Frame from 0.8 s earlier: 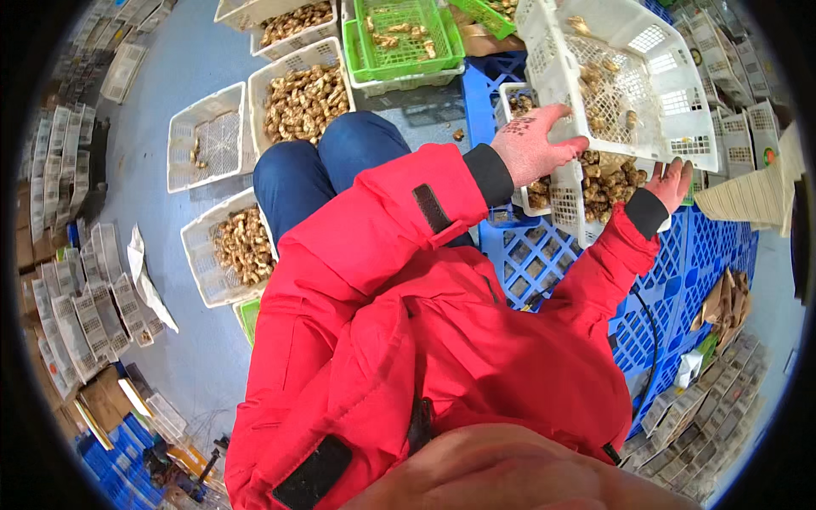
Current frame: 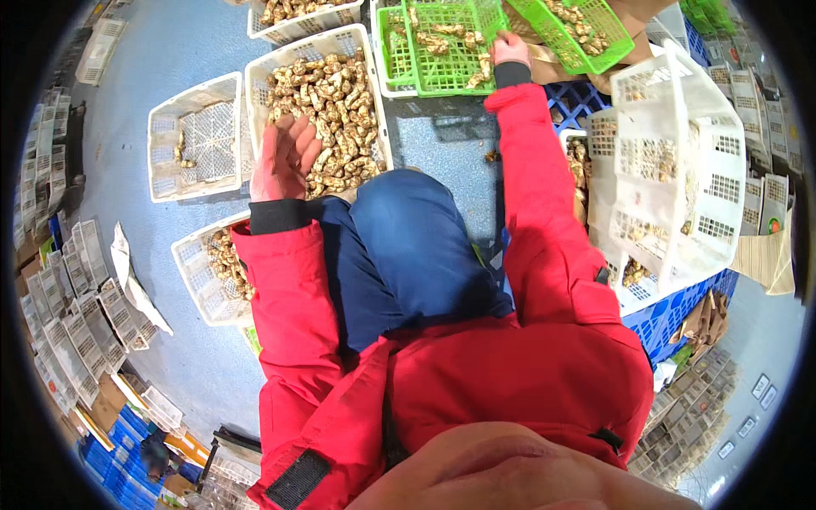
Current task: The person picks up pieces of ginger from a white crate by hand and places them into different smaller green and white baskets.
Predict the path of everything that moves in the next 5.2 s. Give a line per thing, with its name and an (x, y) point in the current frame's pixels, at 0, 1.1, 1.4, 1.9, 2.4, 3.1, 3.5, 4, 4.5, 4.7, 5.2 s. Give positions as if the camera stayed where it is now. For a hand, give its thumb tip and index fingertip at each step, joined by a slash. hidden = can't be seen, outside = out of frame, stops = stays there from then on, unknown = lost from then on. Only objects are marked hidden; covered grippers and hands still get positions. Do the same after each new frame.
large white crate full of ginger: (319, 115) (319, 115) (319, 115) (319, 115) (319, 115) (315, 139) (321, 131) (314, 132) (318, 114) stops
left hand: (270, 129)/(293, 119) (299, 115)/(327, 112) (299, 117)/(328, 112) (299, 113)/(325, 112) (301, 112)/(329, 111) (261, 201)/(257, 203) (291, 206)/(280, 210) (275, 216)/(275, 213) (311, 253)/(315, 247) (353, 320)/(356, 316) (374, 327)/(377, 321)
right hand: (491, 39)/(491, 31) (441, 47)/(439, 37) (448, 46)/(439, 45) outside (481, 48)/(488, 43) (379, 131)/(380, 127) (395, 119)/(398, 121) (385, 124)/(389, 122) (382, 39)/(369, 42) (330, 53)/(329, 46) (340, 67)/(339, 60)

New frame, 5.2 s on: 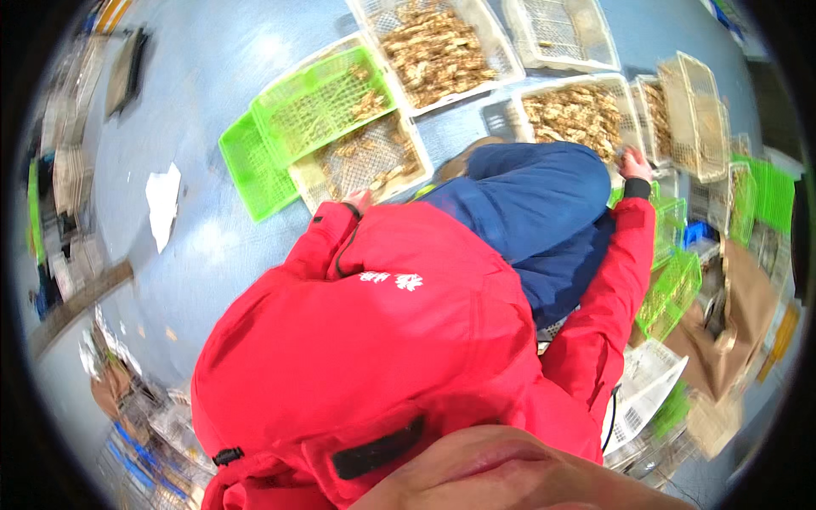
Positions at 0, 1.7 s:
left hand: (365, 182)/(372, 184) (430, 116)/(424, 117)
right hand: (626, 148)/(626, 145) (597, 449)/(600, 459)

